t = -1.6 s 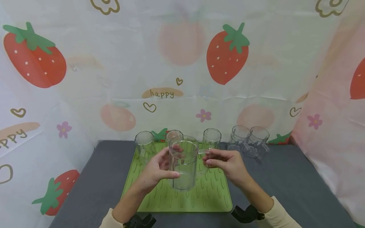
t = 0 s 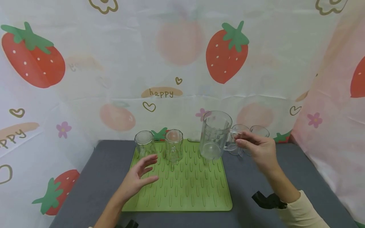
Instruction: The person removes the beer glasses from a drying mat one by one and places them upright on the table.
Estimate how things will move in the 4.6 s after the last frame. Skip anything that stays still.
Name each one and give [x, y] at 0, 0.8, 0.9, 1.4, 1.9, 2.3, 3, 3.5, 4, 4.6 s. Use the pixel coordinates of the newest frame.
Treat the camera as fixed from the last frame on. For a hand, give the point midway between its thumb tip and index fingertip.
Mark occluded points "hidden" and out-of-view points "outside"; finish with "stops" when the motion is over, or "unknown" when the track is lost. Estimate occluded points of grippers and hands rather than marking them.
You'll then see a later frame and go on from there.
clear beer mug with handle: [215, 135] [235, 123] [237, 122] [248, 118] [258, 116] [266, 116] [281, 119] [289, 123] [291, 127] [283, 137]
left hand: [157, 161] [145, 169] [144, 170] [139, 173] [136, 176] [134, 179] [132, 187] [132, 190] stops
right hand: [232, 134] [248, 127] [250, 126] [259, 124] [267, 122] [275, 123] [284, 127] [292, 131] [293, 136] [284, 144]

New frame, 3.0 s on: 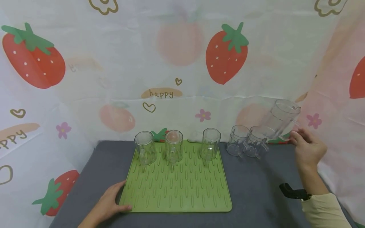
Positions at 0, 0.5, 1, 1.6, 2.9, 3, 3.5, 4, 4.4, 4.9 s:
clear beer mug with handle: [280, 120] [288, 124] [291, 128] [282, 137] [274, 145] stops
right hand: [284, 128] [291, 132] [293, 136] [284, 145] [272, 152] [272, 152] [274, 151] [260, 152] [239, 150] [215, 150]

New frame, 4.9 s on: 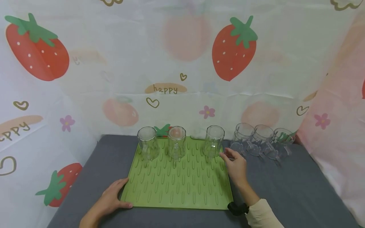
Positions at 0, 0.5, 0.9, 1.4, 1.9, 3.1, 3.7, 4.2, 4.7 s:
right hand: [218, 148] [209, 148] [205, 148] [207, 146] [215, 144] [220, 144] [224, 145] [224, 144] [221, 147]

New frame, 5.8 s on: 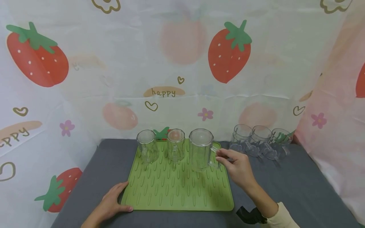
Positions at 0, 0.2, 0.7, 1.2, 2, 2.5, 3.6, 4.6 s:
clear beer mug with handle: [201, 149] [200, 150] [199, 149] [198, 148] [195, 147] [191, 149] [187, 156] [185, 159]
left hand: [133, 189] [133, 189] [133, 189] [133, 190] [141, 169] [155, 159] [174, 144] [178, 148]
right hand: [212, 152] [212, 152] [211, 152] [210, 153] [209, 155] [207, 156] [202, 164] [198, 167]

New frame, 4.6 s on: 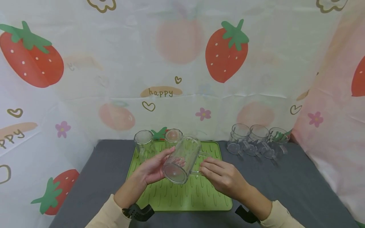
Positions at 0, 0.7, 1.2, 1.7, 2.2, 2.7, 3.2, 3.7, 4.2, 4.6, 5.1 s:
clear beer mug with handle: [182, 160] [182, 160] [180, 160] [179, 159] [178, 160] [180, 163] [181, 165] [182, 166] [182, 166] [184, 166] [187, 166]
left hand: [176, 148] [175, 148] [174, 151] [173, 151] [172, 152] [173, 156] [174, 158] [175, 158] [175, 159] [177, 160] [178, 161]
right hand: [196, 167] [195, 168] [195, 167] [197, 160] [201, 152] [201, 149] [200, 151] [200, 154] [199, 155] [201, 154] [205, 155]

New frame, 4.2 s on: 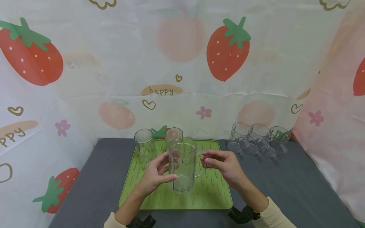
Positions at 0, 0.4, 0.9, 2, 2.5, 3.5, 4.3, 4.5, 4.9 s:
clear beer mug with handle: [183, 165] [184, 165] [188, 165] [214, 153] [226, 150] [242, 155] [247, 159] [249, 159] [250, 161]
left hand: [175, 158] [178, 159] [179, 160] [154, 165] [145, 169] [133, 176] [132, 183] [132, 185] [132, 188]
right hand: [200, 154] [202, 153] [206, 154] [229, 151] [239, 153] [252, 158] [256, 163] [257, 164] [257, 166]

